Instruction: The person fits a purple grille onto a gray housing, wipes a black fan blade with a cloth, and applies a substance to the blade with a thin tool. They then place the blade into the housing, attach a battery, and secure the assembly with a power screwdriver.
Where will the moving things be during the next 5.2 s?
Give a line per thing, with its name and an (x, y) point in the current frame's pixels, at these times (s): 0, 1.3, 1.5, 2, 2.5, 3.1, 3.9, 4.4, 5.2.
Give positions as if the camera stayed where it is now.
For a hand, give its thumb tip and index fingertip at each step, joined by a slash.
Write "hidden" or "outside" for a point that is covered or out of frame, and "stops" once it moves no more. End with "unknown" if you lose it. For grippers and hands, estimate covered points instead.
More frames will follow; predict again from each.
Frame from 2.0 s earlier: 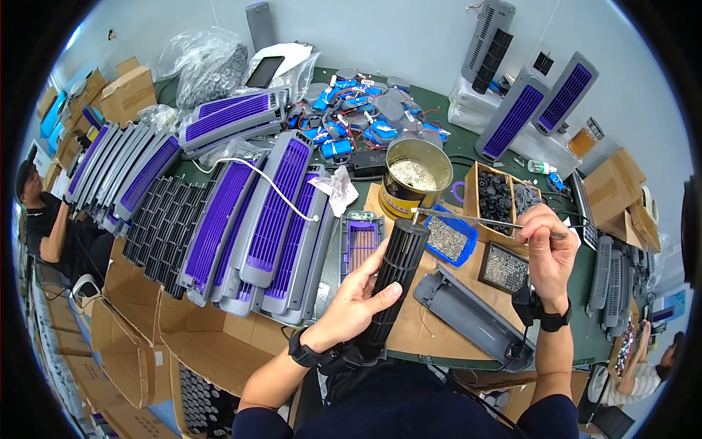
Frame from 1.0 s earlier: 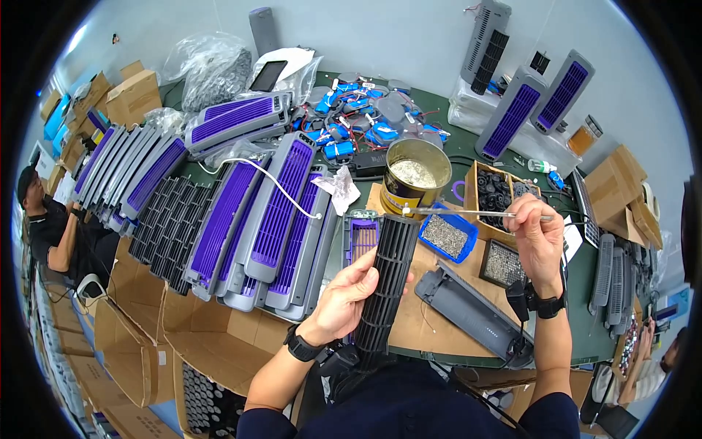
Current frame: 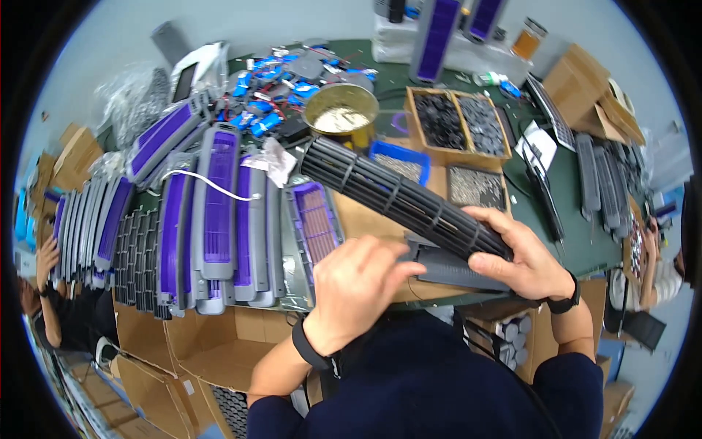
black cylindrical fan blade: (401, 201) (378, 238) (388, 244) (398, 249) (399, 243) (411, 243) (421, 248) (452, 255) (452, 255)
gray fan housing: (448, 267) (419, 246) (423, 250) (423, 252) (412, 247) (418, 248) (422, 251) (454, 256) (454, 256)
purple grille with gray frame: (317, 232) (317, 232) (317, 232) (317, 232) (317, 232) (317, 232) (317, 232) (317, 232) (319, 268)
left hand: (416, 272)/(400, 228) (439, 255)/(446, 228) (449, 260)/(454, 234) (453, 265)/(458, 242) (469, 274)/(478, 250) (363, 210)/(346, 209) (379, 225)/(357, 220) (416, 281)/(415, 250) (309, 271)/(276, 241)
right hand: (468, 264)/(456, 212) (473, 278)/(480, 225) (479, 280)/(485, 230) (478, 286)/(481, 236) (476, 280)/(488, 234) (501, 229)/(483, 234) (499, 230)/(491, 244) (449, 131)/(448, 120) (446, 229)/(440, 222)

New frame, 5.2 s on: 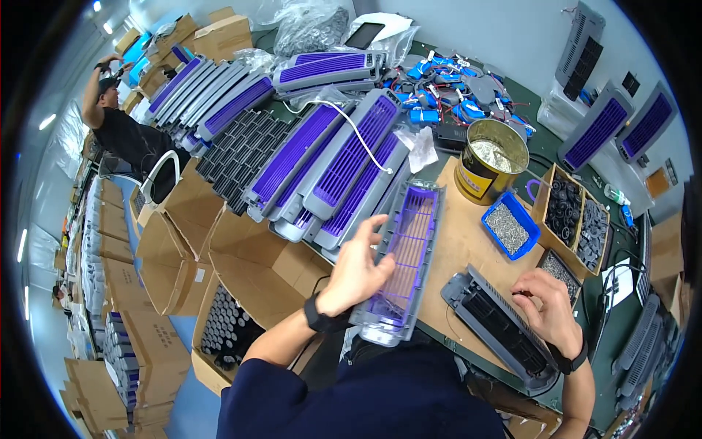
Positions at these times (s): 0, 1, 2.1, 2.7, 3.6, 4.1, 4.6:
black cylindrical fan blade: (501, 327) (501, 327) (501, 327) (499, 325) (487, 329) (494, 325) (499, 336)
gray fan housing: (501, 330) (501, 330) (501, 330) (497, 329) (487, 334) (494, 330) (499, 334)
purple grille with gray frame: (404, 261) (242, 156) stops
small black round bushing: hidden hidden (474, 317) (462, 275) (463, 291) (467, 287) hidden
left hand: (391, 258)/(381, 216) (233, 155)/(224, 138) (462, 316)/(471, 302) (458, 278)/(467, 266) (456, 296)/(461, 287) (462, 291)/(462, 284) (467, 280)/(460, 277)
right hand: (518, 298)/(518, 290) (509, 302)/(509, 294) (484, 329)/(495, 318) (506, 340)/(518, 317) (496, 351)/(510, 327) (498, 346)/(515, 327) (593, 246)/(592, 237)

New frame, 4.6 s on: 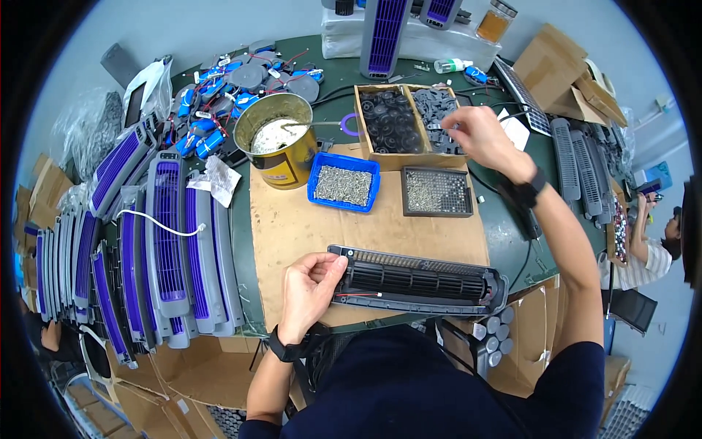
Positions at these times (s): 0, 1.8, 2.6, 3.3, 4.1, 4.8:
small gray retaining bracket: (452, 127) (341, 270) (343, 269) (341, 269) (330, 277) (330, 277)
left hand: (343, 263)/(338, 262) (349, 276)/(349, 265) (347, 276)/(348, 264) (350, 269)/(350, 261) (341, 191)/(331, 190) (320, 248)/(320, 245)
right hand: (453, 134)/(445, 125) (407, 275)/(380, 245) (408, 274)/(382, 246) (425, 262)/(405, 237) (362, 192)/(368, 187) (349, 259)/(340, 254)

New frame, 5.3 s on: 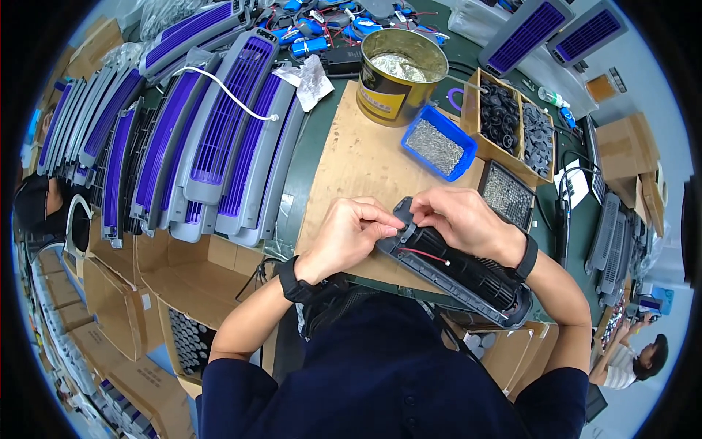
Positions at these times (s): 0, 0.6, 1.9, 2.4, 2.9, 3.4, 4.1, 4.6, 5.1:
black power screwdriver: (564, 228) (564, 228) (586, 233) (554, 227) (514, 194) (512, 199) (503, 202) (497, 200) (485, 191)
left hand: (393, 229)/(400, 225) (399, 233)/(401, 214) (415, 230)/(411, 192) (417, 232)/(415, 195) (422, 235)/(416, 196) (423, 236)/(417, 196) stops
right hand: (424, 221)/(417, 206) (426, 218)/(415, 205) (575, 231)/(582, 226) (624, 272)/(582, 174) (595, 241)/(534, 152) (596, 264)/(537, 155) (587, 275)/(519, 164) (579, 277)/(512, 165) (565, 262)/(482, 170)

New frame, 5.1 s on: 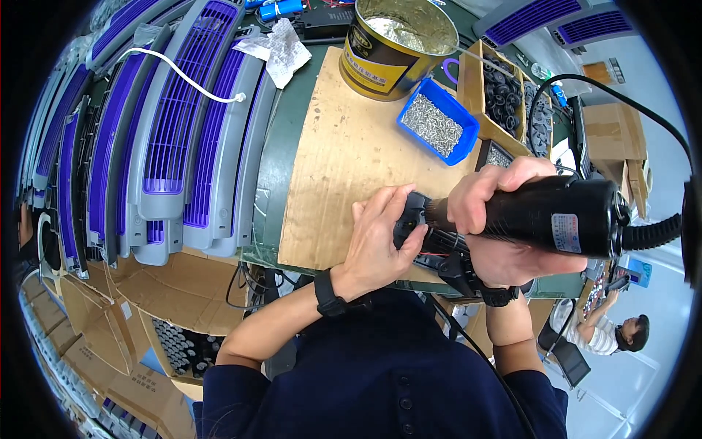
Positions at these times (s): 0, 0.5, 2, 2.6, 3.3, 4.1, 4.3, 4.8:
gray fan housing: (444, 247) (444, 247) (456, 229) (451, 230) (443, 232) (446, 231) (454, 234) (494, 250)
black power screwdriver: (529, 215) (546, 252) (594, 238) (547, 240) stops
blue battery in gray end cap: hidden hidden hidden hidden hidden outside outside (487, 245)
left hand: (420, 231)/(414, 187) (428, 262)/(412, 180) (393, 234)/(407, 206) outside outside outside outside (455, 267)/(453, 211)
right hand: (589, 288)/(510, 174) (611, 323)/(572, 208) (594, 226)/(603, 213) (539, 234)/(552, 210) (494, 251)/(504, 234) (484, 245)/(494, 226) (489, 244)/(502, 226) (495, 249)/(490, 199)

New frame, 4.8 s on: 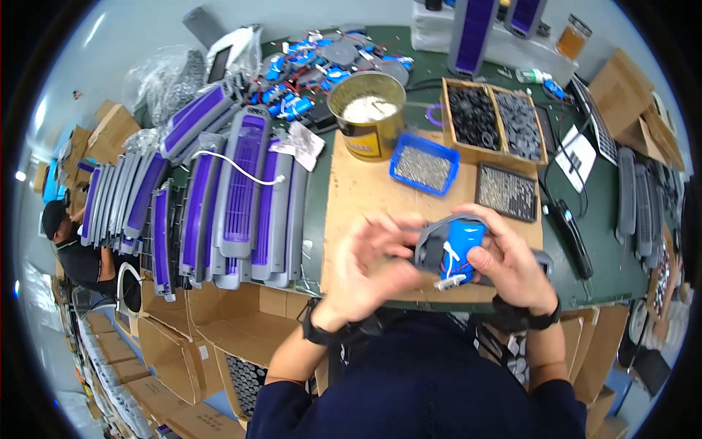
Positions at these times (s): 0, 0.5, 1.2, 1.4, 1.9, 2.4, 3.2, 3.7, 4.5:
blue battery in gray end cap: (455, 247) (428, 248) (429, 239) (433, 241) (434, 242) (440, 245) (440, 245) (439, 242) (396, 244)
left hand: (421, 267)/(412, 226) (409, 232)/(426, 219) (435, 256)/(420, 221) (435, 261)/(419, 221) (438, 269)/(423, 221) (447, 267)/(426, 223) (447, 264)/(434, 222) (440, 250)/(436, 218) (408, 268)/(395, 221)
right hand: (466, 249)/(457, 211) (461, 271)/(462, 241) (450, 287)/(443, 274) (463, 270)/(460, 254) (461, 270)/(462, 249) (463, 274)/(461, 259) (451, 285)/(448, 274) (452, 265)/(453, 259) (465, 253)/(468, 257)

